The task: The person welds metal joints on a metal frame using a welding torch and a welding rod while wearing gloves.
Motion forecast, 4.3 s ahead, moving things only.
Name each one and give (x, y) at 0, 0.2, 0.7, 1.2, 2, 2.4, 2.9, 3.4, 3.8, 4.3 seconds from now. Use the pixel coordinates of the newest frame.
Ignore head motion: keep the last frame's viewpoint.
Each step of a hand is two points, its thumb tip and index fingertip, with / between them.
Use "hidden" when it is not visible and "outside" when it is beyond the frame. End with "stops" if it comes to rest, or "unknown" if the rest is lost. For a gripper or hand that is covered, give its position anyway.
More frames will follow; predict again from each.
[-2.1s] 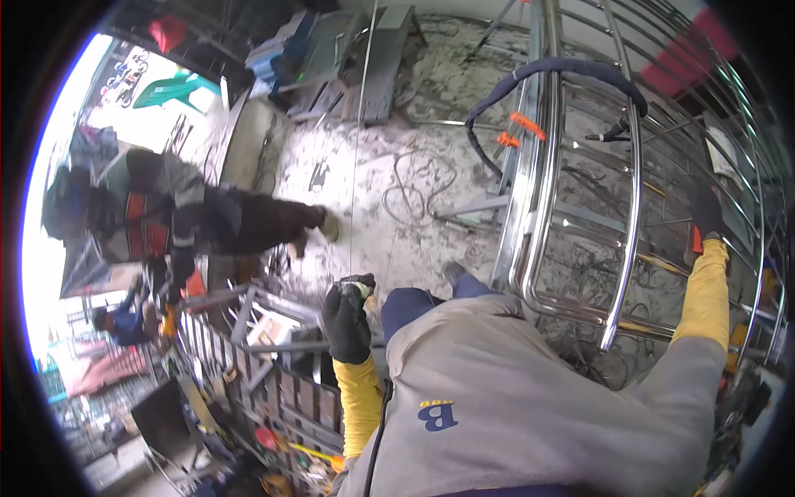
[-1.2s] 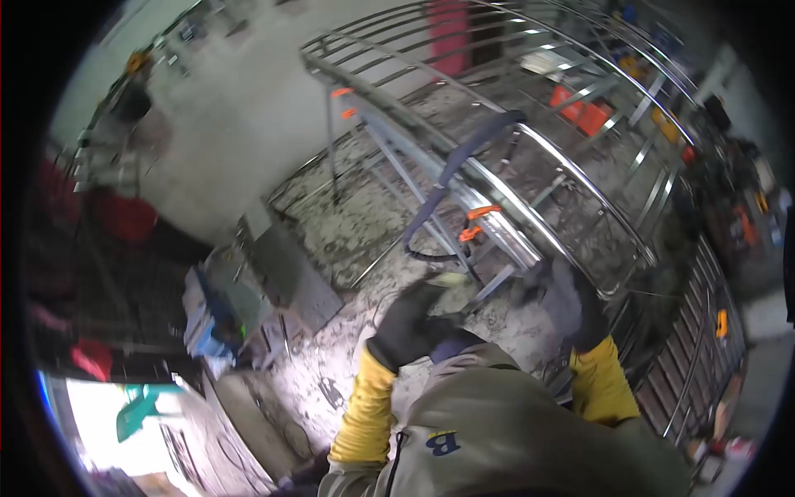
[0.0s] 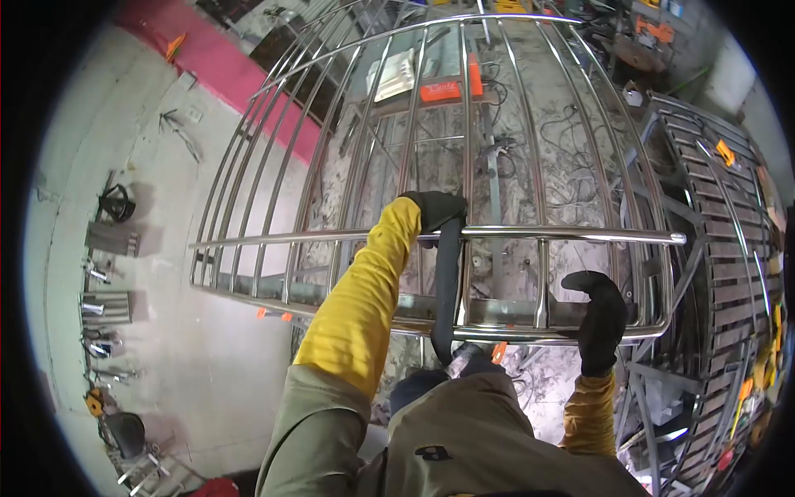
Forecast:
black TIG welding torch with pink nozzle: hidden hidden (438, 171) (227, 277) (235, 388) (228, 362) (225, 339) (231, 327) stops
thin metal welding rod: hidden hidden hidden (646, 413) hidden hidden (243, 321) (240, 298) stops
left hand: (461, 218)/(460, 224) (453, 215)/(455, 210) (423, 187)/(414, 174) (225, 360)/(238, 333) (235, 399)/(245, 395) (250, 374)/(250, 368) (221, 349)/(221, 346) (232, 330)/(236, 330) stops
right hand: (602, 294)/(578, 284) (606, 296)/(584, 283) (606, 294)/(584, 277) (591, 280)/(586, 276) (226, 348)/(232, 352) (197, 346)/(202, 351) (219, 329)/(223, 330) (219, 320)/(224, 320) (224, 316)/(228, 316) (222, 315)/(226, 314)

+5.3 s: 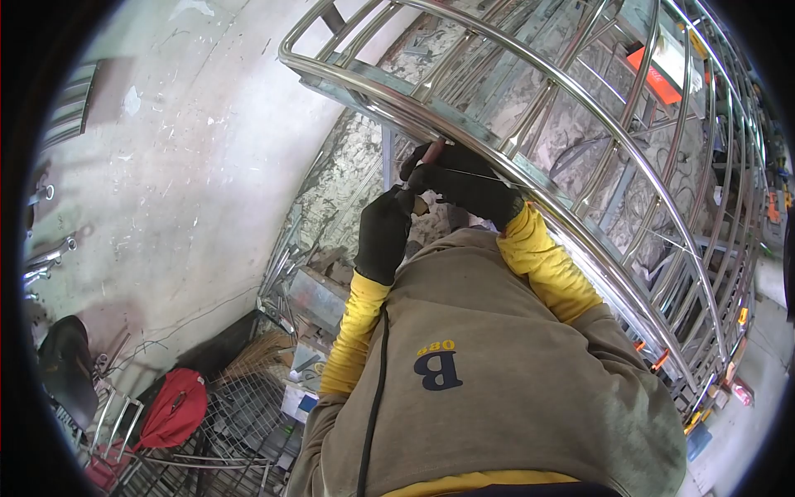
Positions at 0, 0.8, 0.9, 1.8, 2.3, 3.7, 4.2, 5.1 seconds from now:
black TIG welding torch with pink nozzle: (406, 196) (395, 196) (390, 204) (372, 228) (375, 232) hidden (127, 112) (254, 54)
thin metal welding rod: (543, 194) (536, 210) (530, 215) (516, 208) (534, 210) hidden hidden (502, 125)
left hand: (407, 192)/(412, 207) (395, 205)/(391, 200) (377, 221)/(384, 205) (361, 254)/(373, 250) (379, 261)/(380, 260) (67, 263)/(57, 238) (113, 171)/(122, 145) (233, 76)/(246, 43)
right hand: (417, 178)/(415, 173) (404, 183)/(403, 180) (402, 194)/(400, 188) (374, 219)/(380, 220) (381, 227)/(387, 233) (735, 274)/(719, 220) (479, 74)/(452, 57) (383, 86)/(364, 66)

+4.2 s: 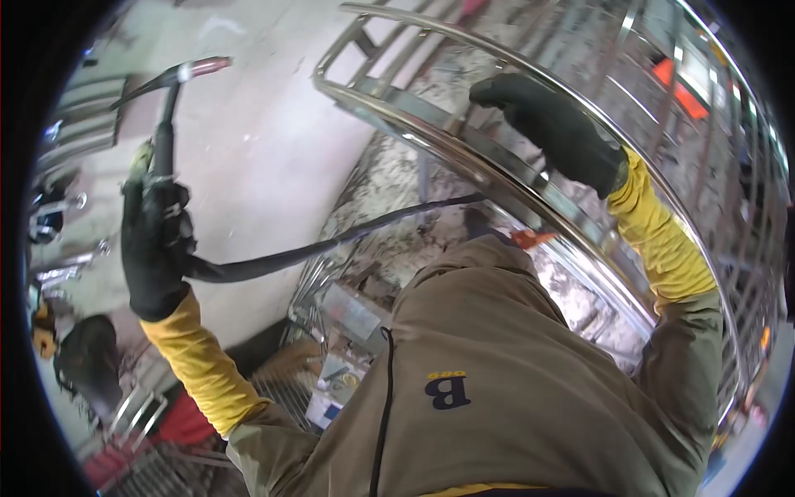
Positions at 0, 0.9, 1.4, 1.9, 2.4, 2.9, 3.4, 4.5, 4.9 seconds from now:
black TIG welding torch with pink nozzle: (164, 139) (290, 85) (302, 73) stops
thin metal welding rod: hidden (533, 165) (523, 158) (550, 119) (539, 144) (562, 167) (533, 150) (536, 169) (537, 171)
left hand: (153, 196)/(160, 169) (270, 108)/(280, 72) (279, 76)/(298, 60) (279, 39)/(300, 50) (289, 37)/(303, 50) (274, 82)/(287, 64) (284, 39)/(304, 57) (267, 93)/(291, 63) (268, 93)/(291, 67)
right hand: (511, 113)/(484, 95) (418, 121)/(399, 101) (415, 125)/(400, 106) (432, 94)/(409, 85) (424, 115)/(407, 101) (433, 127)/(411, 115) (423, 123)/(406, 95) (416, 128)/(402, 107) (414, 129)/(402, 109)

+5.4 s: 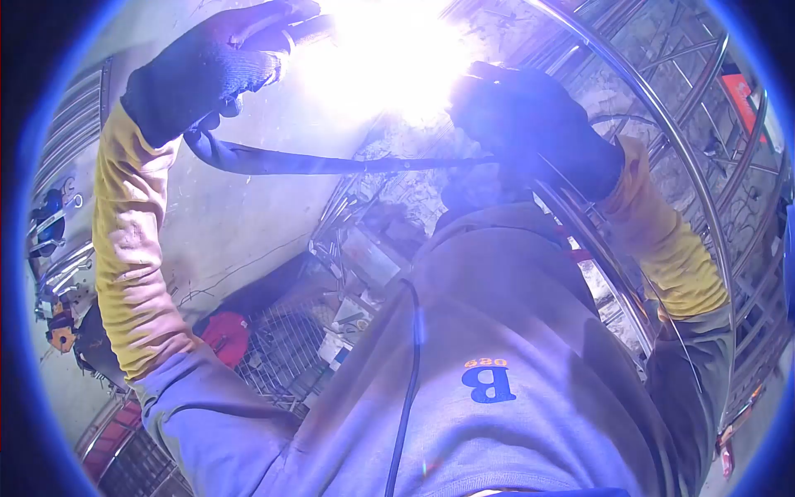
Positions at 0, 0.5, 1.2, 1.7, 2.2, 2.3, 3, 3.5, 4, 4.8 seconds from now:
black TIG welding torch with pink nozzle: (309, 29) (310, 34) (310, 41) (262, 74) (257, 113) (260, 111) (264, 83) (291, 79) (310, 45) (276, 48)
thin metal welding rod: (605, 224) (609, 229) (599, 224) (573, 198) (585, 216) (580, 220) (580, 232) (585, 235) (582, 234) hidden
left hand: (274, 42)/(299, 16) (271, 65)/(300, 15) (273, 69)/(287, 28) (257, 119)/(267, 99) (257, 143)/(249, 117) (260, 137)/(246, 110) (256, 135)/(235, 87) (273, 105)/(265, 71) (294, 50)/(296, 30) (253, 64)/(265, 33)
right hand: (477, 128)/(459, 105) (471, 132)/(456, 100) (463, 130)/(450, 94) (464, 136)/(439, 89) (477, 157)/(457, 103) (484, 162)/(468, 115) (508, 160)/(483, 120) (502, 162)/(486, 131) (507, 167)/(491, 133) outside

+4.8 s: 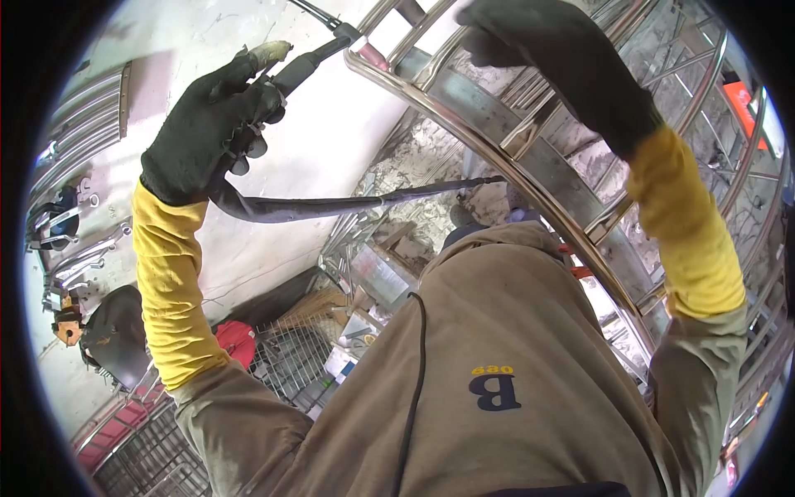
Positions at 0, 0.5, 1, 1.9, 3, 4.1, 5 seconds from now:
black TIG welding torch with pink nozzle: (296, 72) (266, 107) (293, 80) (325, 62) (328, 61) stops
left hand: (275, 86)/(285, 55) (245, 132)/(255, 92) (268, 95)/(279, 64) (308, 60)/(320, 39) (309, 62)/(320, 38) (313, 49)/(326, 44) (310, 69)/(326, 46)
right hand: (490, 17)/(466, 23) (473, 105)/(459, 97) (515, 69)/(478, 66) (482, 155)/(463, 132) (480, 159)/(463, 134) (489, 170)/(480, 142) (481, 163)/(459, 130)

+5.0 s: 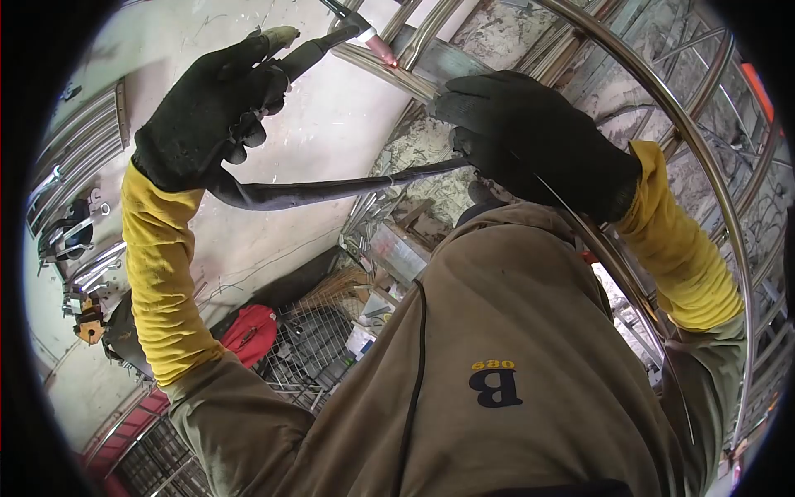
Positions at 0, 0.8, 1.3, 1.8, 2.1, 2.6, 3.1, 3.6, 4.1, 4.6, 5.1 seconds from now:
black TIG welding torch with pink nozzle: (302, 58) (302, 60) (305, 59) (307, 62) (307, 64) (306, 67) (311, 69) stops
thin metal welding rod: (581, 224) (581, 228) (591, 223) (602, 220) (605, 219) (608, 217) (609, 214) (596, 210) stops
left hand: (276, 67)/(296, 40) (278, 74)/(292, 41) (277, 69)/(293, 50) (283, 75)/(297, 44) (278, 75)/(294, 52) (280, 80)/(293, 53) (292, 90)/(291, 61) (292, 92)/(295, 61) (297, 98)/(297, 66) (286, 91)/(298, 56) (288, 100)/(293, 64)
right hand: (471, 142)/(444, 108) (472, 146)/(448, 106) (489, 149)/(471, 126) (484, 134)/(466, 110) (509, 149)/(480, 133) (493, 132)/(475, 110) (499, 134)/(472, 111) (495, 130)/(472, 103) (492, 129)/(473, 108) (496, 131)/(470, 107) (505, 137)/(492, 123)

